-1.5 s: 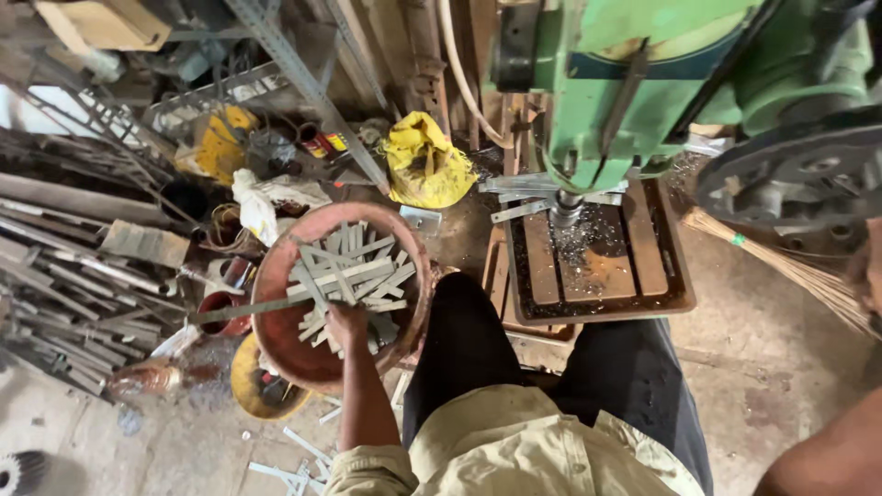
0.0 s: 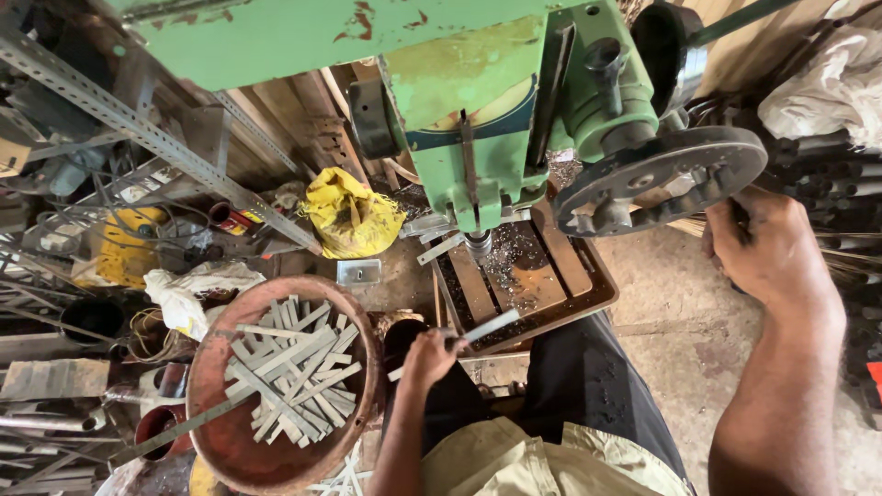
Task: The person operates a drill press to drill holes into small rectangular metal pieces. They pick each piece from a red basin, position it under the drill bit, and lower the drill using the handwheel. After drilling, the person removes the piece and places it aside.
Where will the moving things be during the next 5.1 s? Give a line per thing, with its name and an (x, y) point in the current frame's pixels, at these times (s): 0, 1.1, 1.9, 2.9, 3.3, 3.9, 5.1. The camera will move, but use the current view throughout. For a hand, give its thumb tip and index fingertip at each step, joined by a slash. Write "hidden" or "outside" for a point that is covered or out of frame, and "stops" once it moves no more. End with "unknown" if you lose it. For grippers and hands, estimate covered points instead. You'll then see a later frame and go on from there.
flat grey metal strip: (456, 342) (428, 301) stops
left hand: (462, 339)/(451, 332) (436, 291)/(419, 298) (437, 292)/(418, 298) (441, 296)/(435, 291) (442, 298)/(433, 278) (446, 285)/(438, 289) (448, 282)/(435, 292)
right hand: (710, 201)/(709, 211) (692, 198)/(690, 191) (687, 196)/(690, 185) (680, 205)/(697, 165) (653, 219)/(683, 162) (669, 206)/(674, 162) (669, 209)/(674, 167)

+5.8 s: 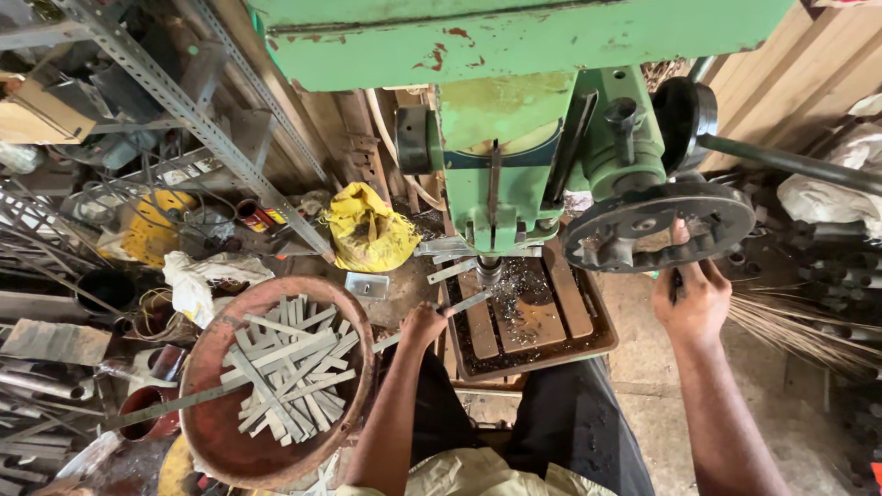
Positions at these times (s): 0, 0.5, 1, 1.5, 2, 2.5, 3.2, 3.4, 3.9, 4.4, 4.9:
flat grey metal strip: (430, 321) (430, 319) (431, 321) (432, 320) (430, 318) (430, 319) (400, 306) (422, 310) stops
left hand: (454, 308)/(431, 314) (451, 307)/(435, 321) (454, 305)/(432, 315) (449, 307)/(438, 324) (452, 307)/(431, 305) (451, 305)/(438, 322) (395, 302)/(379, 311) (420, 307)/(392, 312) (414, 314)/(406, 307) (428, 311)/(409, 303) (429, 314)/(409, 307)
right hand: (671, 258)/(680, 219) (669, 260)/(680, 218) (671, 261)/(682, 221) (670, 259)/(682, 218) (666, 259)/(678, 218) (686, 266)/(685, 245) (685, 273)/(690, 251) (685, 272)/(690, 258) (683, 271)/(694, 228) (680, 270)/(686, 241) (678, 269)/(690, 224)

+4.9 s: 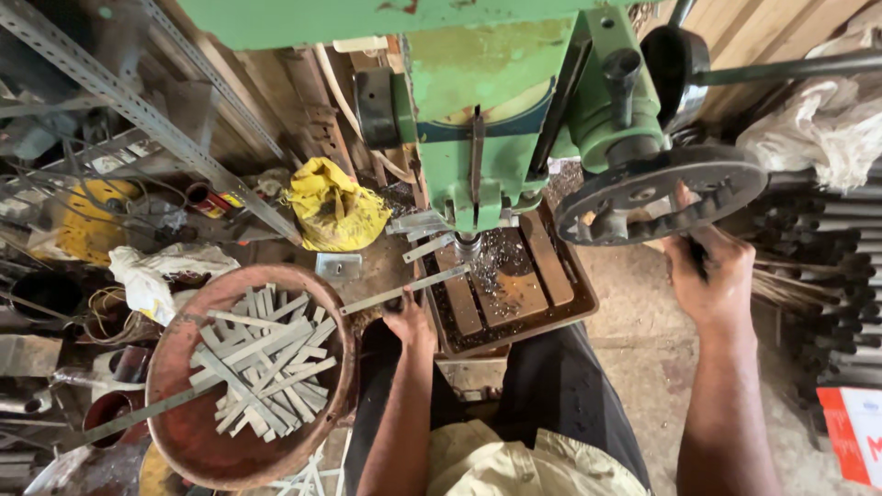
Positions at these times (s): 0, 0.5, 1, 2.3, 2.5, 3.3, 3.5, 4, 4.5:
left hand: (407, 291)/(385, 285) (407, 289)/(386, 284) (405, 286)/(386, 282) (417, 280)/(413, 278) (418, 286)/(415, 277) (413, 284)/(408, 288) (413, 285)/(411, 288) (419, 281)/(408, 284) (417, 278)/(404, 282)
right hand: (667, 231)/(680, 184) (670, 233)/(679, 193) (662, 231)/(673, 192) (652, 222)/(673, 194) (652, 223)/(670, 194) (654, 234)/(656, 236) (657, 229)/(655, 233) (655, 228)/(659, 227) (657, 227)/(650, 232)

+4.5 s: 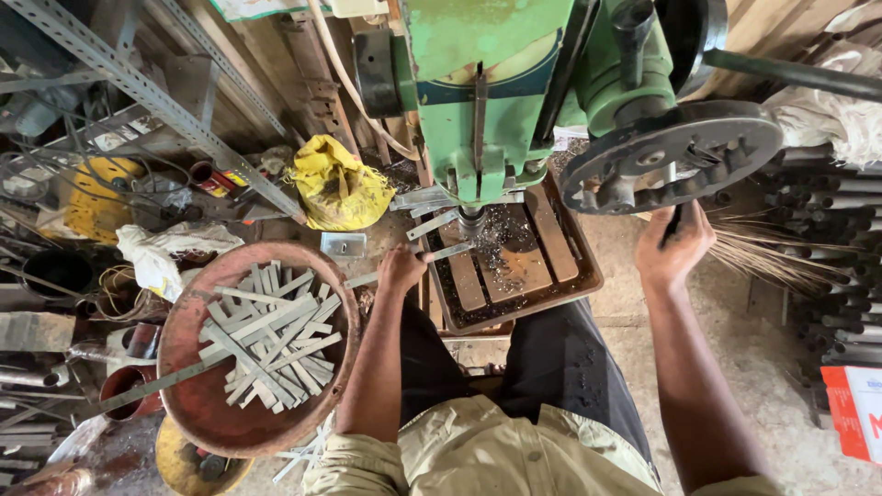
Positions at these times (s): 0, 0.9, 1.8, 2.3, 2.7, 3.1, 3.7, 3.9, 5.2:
flat grey metal strip: (409, 265) (409, 260) (370, 300) hidden hidden hidden hidden hidden hidden
flat grey metal strip: (249, 364) (249, 364) hidden hidden (246, 364) (256, 336) (418, 282) (419, 280) (398, 272)
black spoked drill press feed handle: (695, 45) (698, 48) (682, 30) (686, 24) (688, 52) (688, 51) (686, 47) (681, 46) (690, 42)
left hand: (423, 258)/(410, 262) (431, 250)/(412, 260) (374, 301)/(371, 300) (263, 390)/(248, 394) (266, 365)/(244, 375) (278, 363)/(272, 350) (427, 276)/(399, 287) (430, 275)/(399, 281) (402, 270)/(392, 268)
right hand: (667, 197)/(660, 204) (666, 191)/(654, 208) (676, 195)/(666, 234) (685, 202)/(686, 209) (672, 198)/(659, 232) (685, 206)/(661, 189) (675, 213)/(672, 196) (672, 191)/(682, 186) (670, 187)/(675, 200)

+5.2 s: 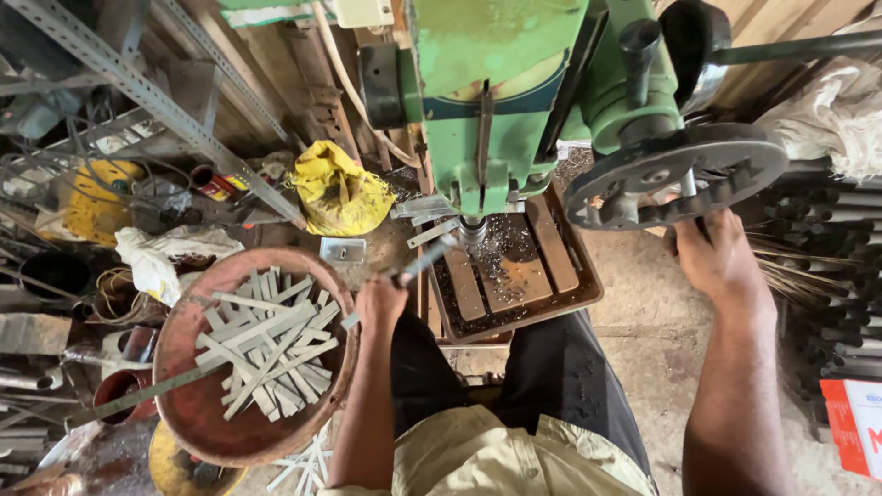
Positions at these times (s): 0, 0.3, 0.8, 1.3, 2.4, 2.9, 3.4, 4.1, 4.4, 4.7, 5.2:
flat grey metal strip: (400, 280) (416, 218) hidden hidden hidden hidden hidden hidden hidden hidden hidden
flat grey metal strip: hidden hidden hidden hidden (283, 362) (375, 302) (405, 293) (409, 283) stops
black spoked drill press feed handle: (699, 55) (706, 53) (716, 40) hidden (716, 48) (701, 65) (679, 71) (697, 61) (694, 64) (695, 60) (709, 69)
left hand: (404, 278)/(393, 274) (411, 250)/(412, 225) (361, 258)/(344, 237) (311, 376)/(270, 365) (312, 358)/(305, 351) (374, 302)/(373, 294) (426, 284)/(435, 265) (434, 277)/(440, 264) (436, 276)/(438, 264) (438, 274)/(435, 268) (436, 278)/(444, 266)
right hand: (677, 200)/(681, 212) (681, 205)/(683, 217) (684, 207)/(676, 197) (682, 194)/(679, 225) (672, 194)/(669, 214) (670, 203)/(670, 205) (653, 200)/(652, 196) (686, 223)/(697, 215) (678, 225)/(678, 217) (678, 220)/(675, 198) (665, 218)/(673, 197)

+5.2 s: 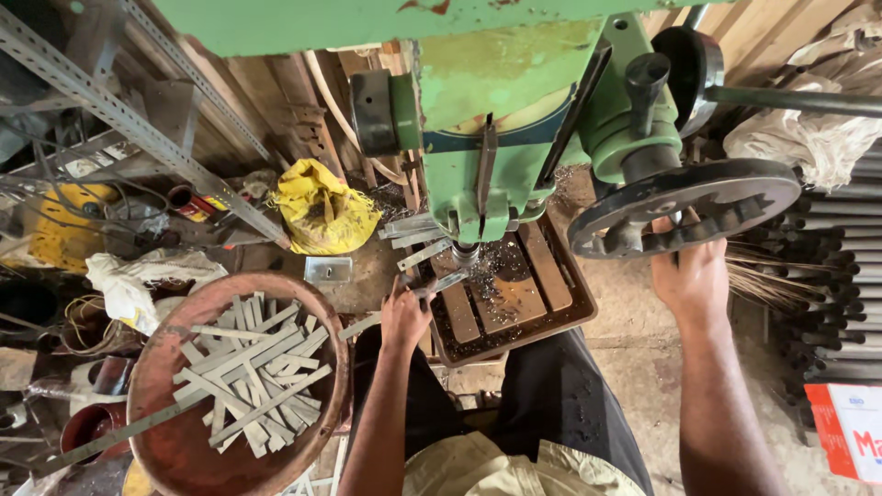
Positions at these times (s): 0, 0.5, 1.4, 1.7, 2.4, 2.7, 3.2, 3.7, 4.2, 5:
black spoked drill press feed handle: (692, 85) (684, 88) (677, 87) (678, 88) (684, 87) (682, 90) (688, 88) (685, 73) (672, 77) (676, 86)
left hand: (425, 296)/(434, 284) (424, 298)/(432, 282) (428, 293)/(411, 275) (433, 290)/(407, 285) (426, 287)/(406, 286) (423, 287)/(405, 292) (426, 284)/(402, 286) (422, 283)/(404, 288) (412, 282)/(400, 292) (385, 295)/(360, 292)
right hand: (655, 232)/(663, 211) (649, 224)/(662, 210) (640, 217)/(665, 200) (644, 215)/(655, 205) (647, 213)/(660, 203) (646, 209)/(652, 203) (649, 204)/(651, 206) (682, 224)/(694, 232) (676, 228)/(683, 241) (671, 230)/(678, 244)

